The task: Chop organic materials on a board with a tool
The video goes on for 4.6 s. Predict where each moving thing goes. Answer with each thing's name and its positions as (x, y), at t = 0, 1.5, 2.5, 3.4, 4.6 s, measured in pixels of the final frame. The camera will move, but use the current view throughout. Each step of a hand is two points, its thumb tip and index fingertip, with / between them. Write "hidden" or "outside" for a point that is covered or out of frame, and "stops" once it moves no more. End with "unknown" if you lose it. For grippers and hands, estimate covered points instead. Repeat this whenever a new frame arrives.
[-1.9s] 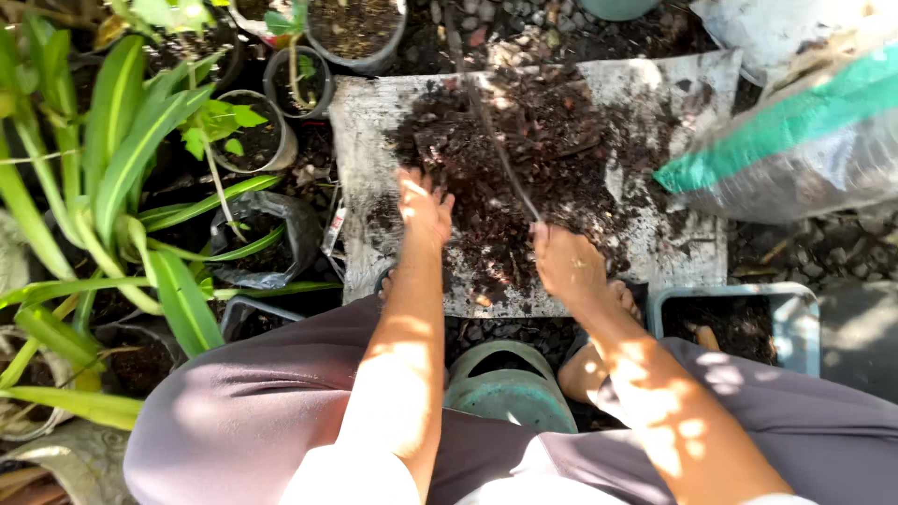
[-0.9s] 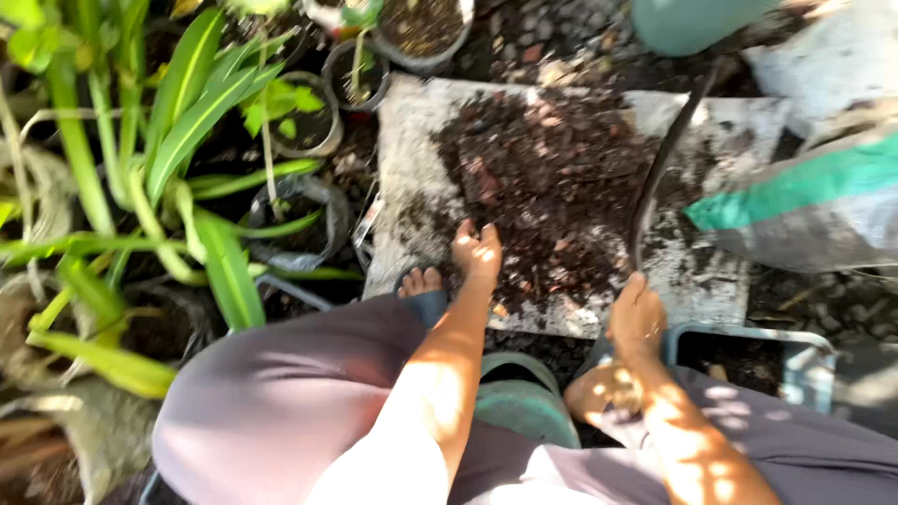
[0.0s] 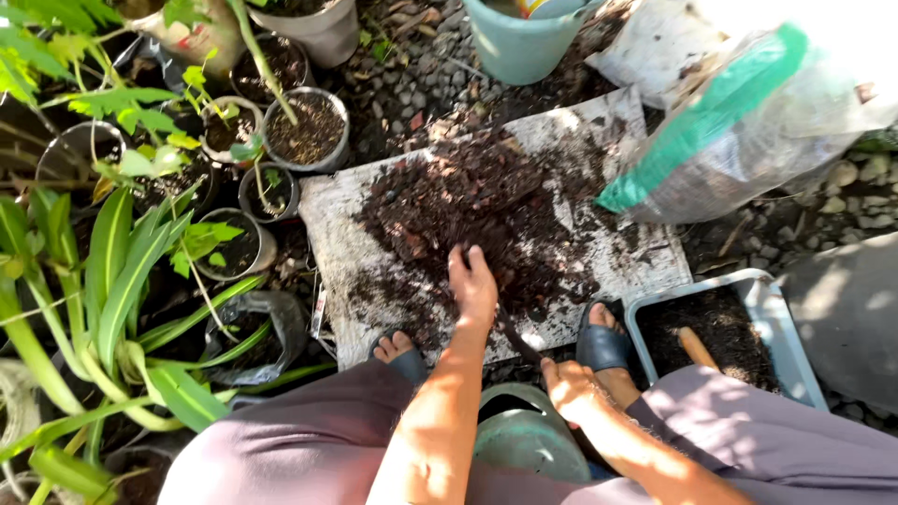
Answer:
machete with wooden handle: (522, 344) (473, 241) (499, 227) (489, 228) (519, 206)
pile of dark organic material: (470, 217) (466, 226) (455, 232) stops
left hand: (468, 251)/(451, 252) (419, 254)/(384, 242) (400, 264)/(381, 261) (377, 250)/(390, 265) (374, 253)/(381, 260)
right hand: (545, 368)/(546, 381) (501, 273)/(510, 300) (518, 270)/(531, 287) (504, 263)/(515, 286) (547, 254)/(554, 277)

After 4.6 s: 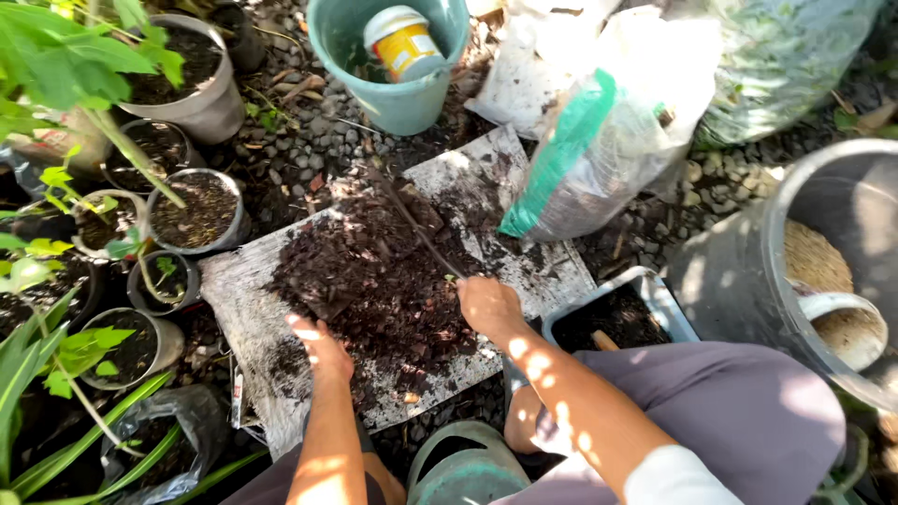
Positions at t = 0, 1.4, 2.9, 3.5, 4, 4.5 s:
machete with wooden handle: (429, 244) (414, 276) (438, 226) (406, 228) (421, 255) (433, 277)
pile of dark organic material: (372, 281) (372, 281) (379, 283) (395, 304) stops
left hand: (295, 315)/(307, 319) (359, 378)/(335, 338) (281, 294)/(304, 309) (265, 362)/(292, 352) (335, 374)/(342, 371) (364, 366)/(364, 354)
right hand: (462, 285)/(475, 304) (445, 317)/(461, 337) (465, 239)/(491, 245) (437, 241)/(466, 242) (494, 234)/(487, 229) (477, 268)/(501, 258)

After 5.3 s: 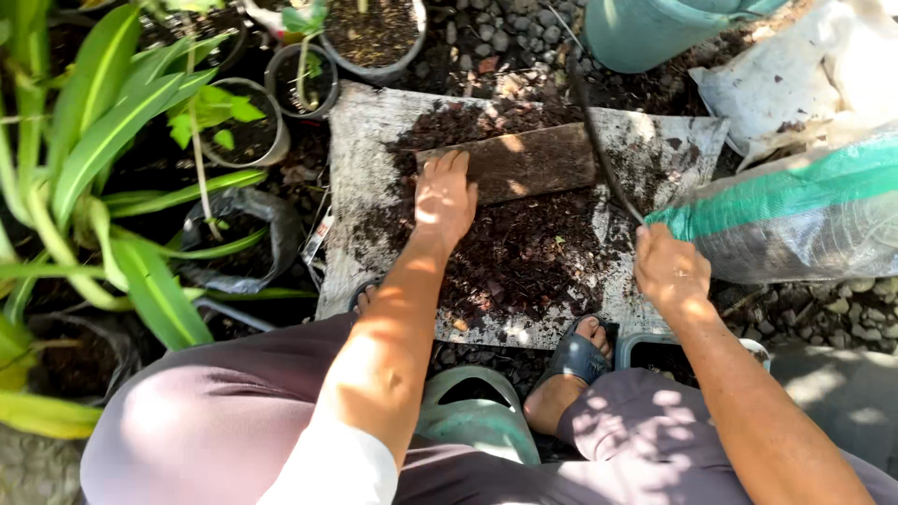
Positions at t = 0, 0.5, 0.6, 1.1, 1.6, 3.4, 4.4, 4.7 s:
machete with wooden handle: (612, 180) (630, 192) (625, 180) (558, 216) (526, 144) (682, 323) (638, 263) (594, 245)
wooden chopping board: (508, 164) (497, 173) (499, 175) (496, 148) (309, 51) (501, 188) stops
pile of dark organic material: (505, 245) (505, 245) (505, 245) (505, 245) (505, 245) (505, 245) (503, 275) (518, 261)
left hand: (467, 183)/(461, 158) (564, 200)/(553, 131) (563, 201)/(553, 130) (538, 195)/(488, 122) (398, 112)/(238, 31) (561, 181)/(535, 146) (508, 257)/(488, 244) (552, 230)/(544, 219)
right hand: (634, 234)/(646, 253) (659, 239)/(666, 257) (657, 233)/(664, 250) (589, 236)/(595, 240) (558, 173)/(572, 174) (725, 357)/(749, 373) (707, 329)/(724, 345) (651, 306)/(656, 327)

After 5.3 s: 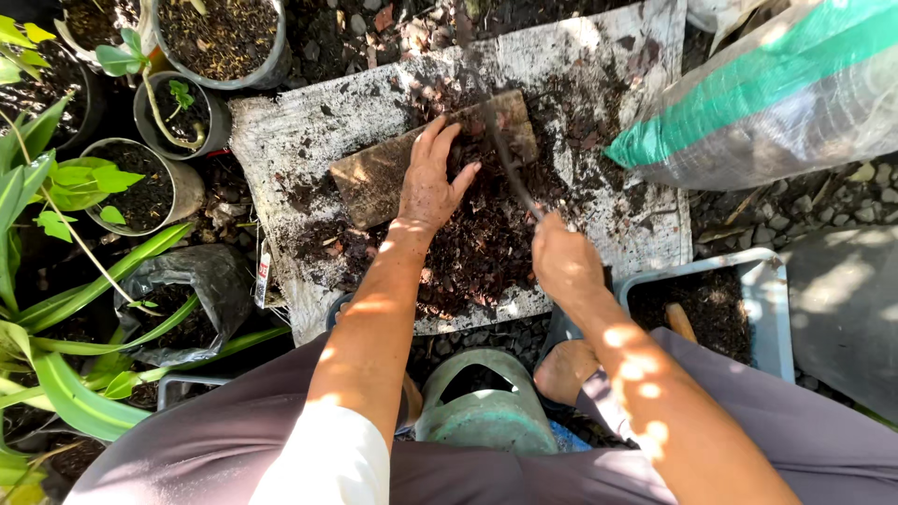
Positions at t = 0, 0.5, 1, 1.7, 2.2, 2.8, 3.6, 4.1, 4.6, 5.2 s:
machete with wooden handle: (507, 161) (508, 157) (484, 176) (462, 195) (483, 169) (547, 165) (502, 154) (470, 157) (454, 179) (519, 174)
pile of dark organic material: (470, 224) (458, 235) (458, 235) (458, 235) (458, 235) (457, 219) (470, 210) (447, 223) stops
left hand: (476, 158)/(461, 125) (464, 174)/(439, 140) (434, 171)/(424, 160) (371, 230)/(364, 227) (501, 288)/(448, 245) (506, 239)/(517, 220) (475, 162)/(462, 124) (428, 184)/(400, 163) (442, 276)/(393, 264) (457, 275)/(452, 240)
right hand: (547, 219)/(550, 227) (536, 227)/(551, 227) (511, 246)/(523, 244) (506, 251)/(513, 256) (526, 235)/(538, 247) (580, 215)/(580, 240) (534, 209)/(547, 229) (506, 220)/(518, 234) (487, 244)/(507, 255) (543, 227)/(550, 243)

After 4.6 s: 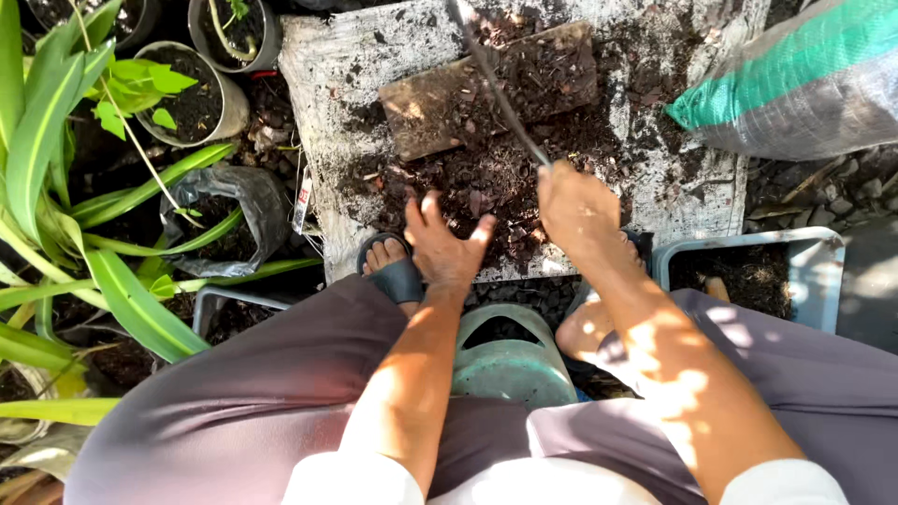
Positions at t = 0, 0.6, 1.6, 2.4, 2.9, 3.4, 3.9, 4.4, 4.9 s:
machete with wooden handle: (507, 109) (575, 111) (462, 112) (547, 92) (564, 94) (486, 109) (460, 111) (443, 105) (483, 94)
left hand: (482, 213)/(432, 197) (492, 221)/(492, 182) (398, 127)/(386, 119) (486, 181)/(423, 175) (501, 162)/(484, 126) (436, 120)/(410, 87) (385, 151)/(366, 141) (432, 179)/(430, 171) (455, 164)/(456, 158)
right hand: (533, 181)/(551, 198) (595, 169)/(598, 188) (502, 180)/(523, 195) (564, 144)/(564, 165) (596, 157)/(583, 181) (527, 146)/(540, 168) (495, 159)/(515, 178) (494, 167)/(517, 181) (525, 156)/(530, 190)

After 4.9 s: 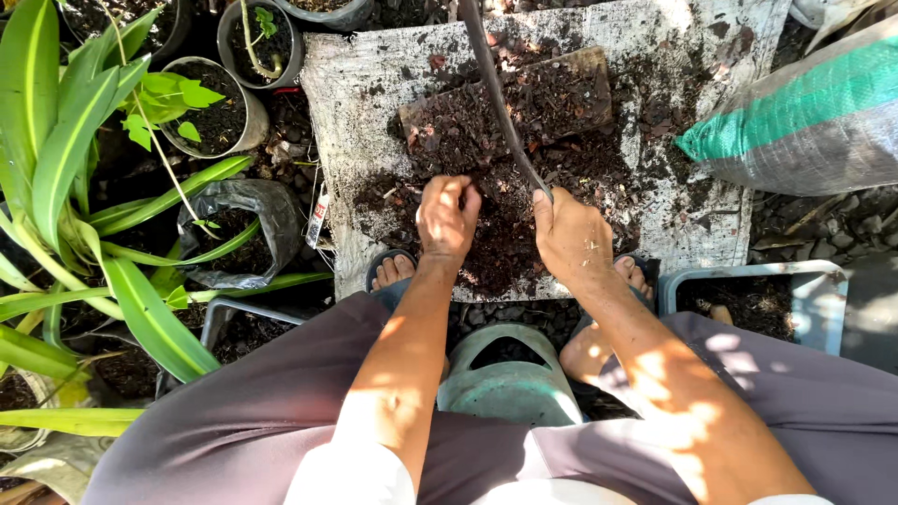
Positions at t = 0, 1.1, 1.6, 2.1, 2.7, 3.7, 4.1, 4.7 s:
machete with wooden handle: (505, 126) (464, 148) (623, 123) (700, 154) (637, 119) (576, 114) (539, 123) (485, 135)
pile of dark organic material: (505, 182) (505, 182) (524, 187) (536, 175) (530, 172) (515, 174) stops
left hand: (471, 189)/(471, 184) (385, 216)/(398, 205) (497, 214)/(485, 205) (562, 245)/(573, 189) (593, 160)/(607, 133) (478, 112)/(456, 90) (416, 159)/(400, 147) (424, 175)/(423, 160)
right hand: (543, 187)/(545, 219) (530, 245)/(517, 200) (634, 196)/(635, 220) (706, 210)/(693, 234) (650, 199)/(636, 225) (595, 179)/(601, 208) (564, 188)/(569, 218) (523, 203)/(538, 231)

